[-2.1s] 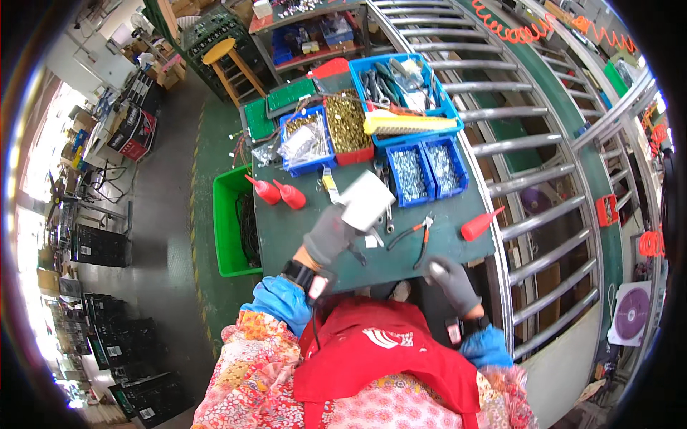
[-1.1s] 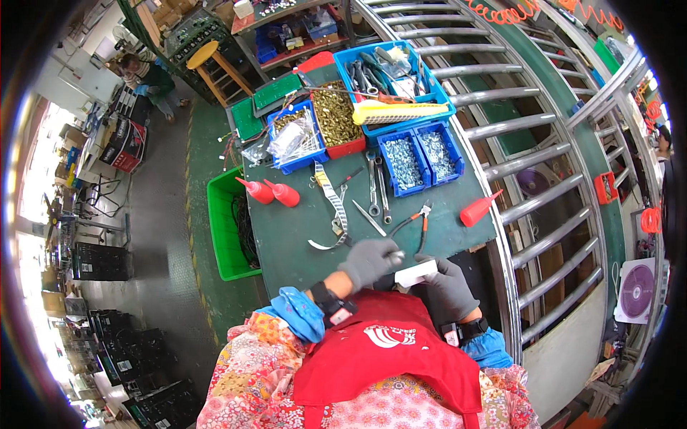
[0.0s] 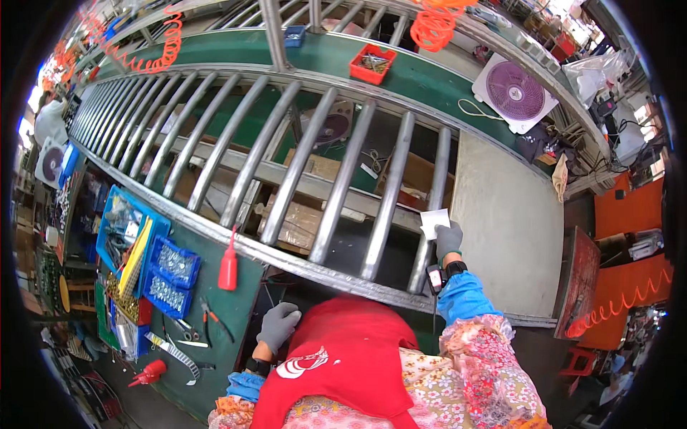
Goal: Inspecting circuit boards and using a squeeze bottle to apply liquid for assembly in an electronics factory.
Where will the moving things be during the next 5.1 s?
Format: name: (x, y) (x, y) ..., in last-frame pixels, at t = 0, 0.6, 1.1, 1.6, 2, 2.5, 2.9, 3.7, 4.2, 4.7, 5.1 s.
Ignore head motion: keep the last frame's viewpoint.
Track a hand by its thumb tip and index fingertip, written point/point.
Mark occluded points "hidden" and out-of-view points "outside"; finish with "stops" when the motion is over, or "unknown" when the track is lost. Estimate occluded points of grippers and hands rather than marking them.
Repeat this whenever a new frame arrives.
white paper sheet: (435, 223) (409, 170) (408, 171) hidden hidden hidden hidden hidden hidden hidden hidden
red squeeze bottle: (229, 267) (229, 267) (229, 267) (229, 267) (229, 267) (229, 267) (229, 267) (213, 276) stops
left hand: (298, 314)/(296, 311) (312, 298)/(298, 299) (327, 291)/(324, 296) (327, 282)/(326, 295) (330, 280)/(324, 294) (331, 290)/(326, 295) (332, 280)/(325, 288) (210, 288)/(195, 278) (180, 308)/(165, 306) stops
right hand: (437, 226)/(441, 220) (406, 179)/(408, 179) (416, 163)/(413, 171) (406, 181)/(408, 189) (392, 211)/(395, 209) (398, 192)/(397, 194) (415, 176)/(410, 180) (220, 267)/(219, 254) (182, 228)/(179, 225) (187, 228)/(189, 229) (185, 224)/(186, 221)

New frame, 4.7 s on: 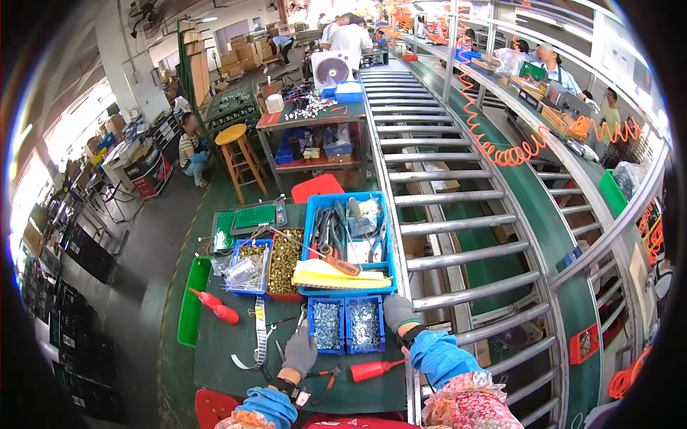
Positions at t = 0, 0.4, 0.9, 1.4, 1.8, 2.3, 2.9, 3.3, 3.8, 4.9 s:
small blue bin of silver nuts: (326, 325) (326, 325) (326, 325) (326, 325) (327, 325) (319, 340) (333, 325) stops
small blue bin of silver washers: (365, 324) (365, 324) (365, 324) (365, 324) (365, 323) (374, 333) (378, 332) (377, 328) (370, 332) (370, 332)
silver combination wrench: (302, 317) (302, 317) (302, 317) (302, 317) (302, 317) (302, 317) (302, 317) (300, 320) (301, 324) (299, 335)
slim dark steel wrench: (291, 324) (291, 324) (291, 324) (291, 324) (291, 324) (291, 324) (291, 324) (290, 326) (294, 328) (312, 297)
left hand: (315, 339)/(305, 321) (315, 339)/(305, 321) (317, 338)/(306, 316) (319, 341)/(307, 317) (320, 341)/(308, 316) (309, 350)/(301, 345) (304, 340)/(299, 334) (306, 345)/(294, 336) (307, 342)/(295, 341) (302, 322)/(307, 337)
right hand: (391, 307)/(389, 307) (400, 313)/(400, 309) (380, 331)/(376, 325) (353, 332)/(348, 327) (363, 323)/(367, 313) (386, 336)/(395, 334) (387, 335)/(394, 335) (388, 326)/(397, 327) (387, 328)/(396, 318) (342, 306)/(342, 302)

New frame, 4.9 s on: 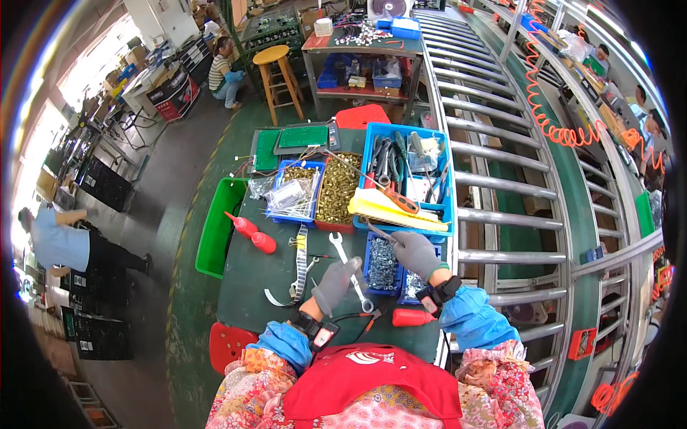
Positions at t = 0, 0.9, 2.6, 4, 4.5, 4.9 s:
silver combination wrench: (351, 272) (386, 231) (383, 167) stops
stack of yellow sticker sheets: (393, 211) (388, 198) (384, 212) (384, 210) (384, 210) (393, 210)
orange-handled screwdriver: (392, 194) hidden (392, 198) (406, 181) stops
left hand: (357, 259)/(359, 275) (382, 221)/(389, 229) (360, 177)/(365, 175) (300, 213)/(283, 188) (296, 148)/(290, 134) (298, 149)/(311, 119)
right hand: (398, 246)/(396, 241) (421, 227)/(413, 207) (409, 233)/(410, 218) stops

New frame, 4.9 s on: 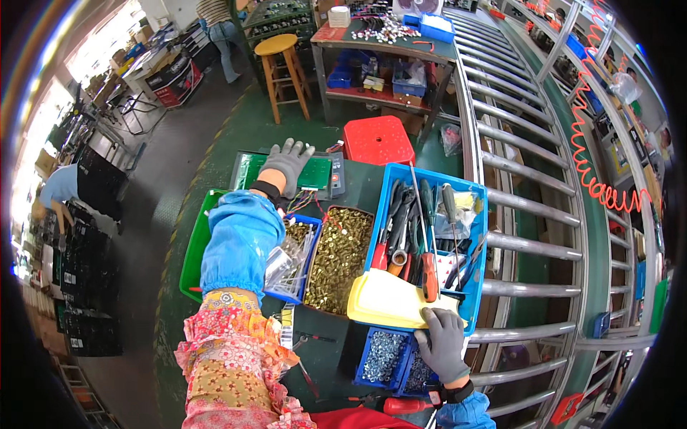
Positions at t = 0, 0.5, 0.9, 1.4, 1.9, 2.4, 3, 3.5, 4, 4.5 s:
red squeeze bottle: (405, 405) (405, 405) (405, 405) (405, 405) (405, 405) (405, 405) (395, 409) outside outside outside
gray control panel with green circuit board: (308, 173) (308, 173) (291, 100) (265, 359) (337, 388) (316, 377) (325, 404) (323, 412) (324, 416) (325, 418)
left hand: (289, 188)/(309, 146) (288, 194)/(308, 146) (266, 152)/(275, 94) (218, 377)/(297, 316) (339, 396)/(258, 363) (328, 393)/(277, 347) (331, 425)/(289, 378) (324, 427)/(280, 391) outside/(276, 401) outside/(279, 403)
right hand: (419, 332)/(429, 310) (418, 332)/(429, 311) (419, 332)/(429, 310) (429, 365)/(448, 343) (416, 410)/(426, 387) (433, 417)/(442, 406) (400, 410)/(399, 393) outside outside outside

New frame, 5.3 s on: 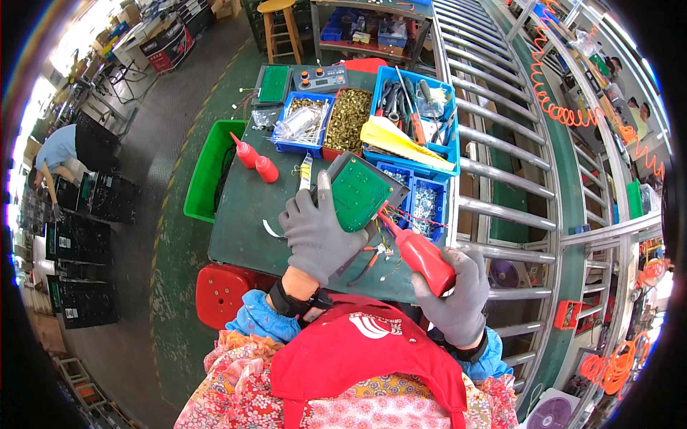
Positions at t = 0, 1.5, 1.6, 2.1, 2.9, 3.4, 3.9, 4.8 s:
red squeeze bottle: (422, 257) (495, 223) (496, 223) (516, 233) (486, 186) (483, 181) (475, 175) (492, 194)
gray control panel with green circuit board: (360, 196) (352, 195) (349, 193) (361, 73) (391, 91) stops
gray control panel with green circuit board: (322, 78) (322, 78) (322, 78) (322, 78) (322, 78) (325, 78) (338, 58) (374, 160)
left hand: (365, 226)/(322, 173) (355, 227)/(312, 175) (354, 224)/(311, 174) (375, 81)/(350, 74) (367, 79)/(350, 60) (328, 98)/(336, 67) (339, 80)/(346, 47) (325, 124)/(399, 140)
right hand: (418, 275)/(448, 252) (527, 238)/(493, 225) (528, 238)/(496, 224) (538, 248)/(515, 230) (506, 191)/(482, 183) (501, 180)/(474, 185) (496, 177)/(469, 175) (491, 221)/(524, 191)

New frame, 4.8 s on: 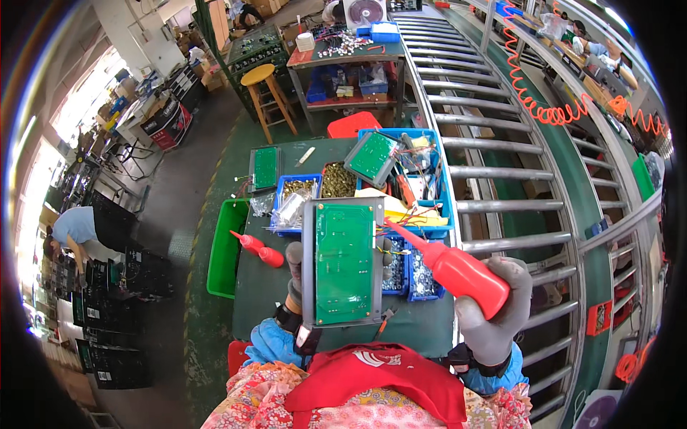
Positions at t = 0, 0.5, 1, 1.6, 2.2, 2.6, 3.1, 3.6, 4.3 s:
red squeeze bottle: (462, 275) (444, 293) (442, 290) (438, 297) (434, 301) (431, 303) (441, 302) (496, 263) (507, 247)
gray control panel with green circuit board: (343, 263) (338, 276) (339, 276) (339, 274) (338, 272) (337, 270) (333, 270) (330, 269) (295, 142)
left hand: (291, 243)/(371, 231) (274, 260)/(354, 245) (267, 259)/(345, 241) (267, 259)/(348, 242) (271, 258)/(342, 239) (270, 256)/(331, 235) (268, 249)/(348, 234) (269, 245)/(362, 231) (258, 148)/(279, 135)
right hand: (462, 303)/(495, 265) (446, 315)/(478, 287) (445, 310)/(474, 285) (441, 313)/(470, 291) (437, 318)/(467, 295) (433, 321)/(463, 297) (439, 325)/(468, 297) (534, 286)/(506, 256) (538, 257)/(514, 251)

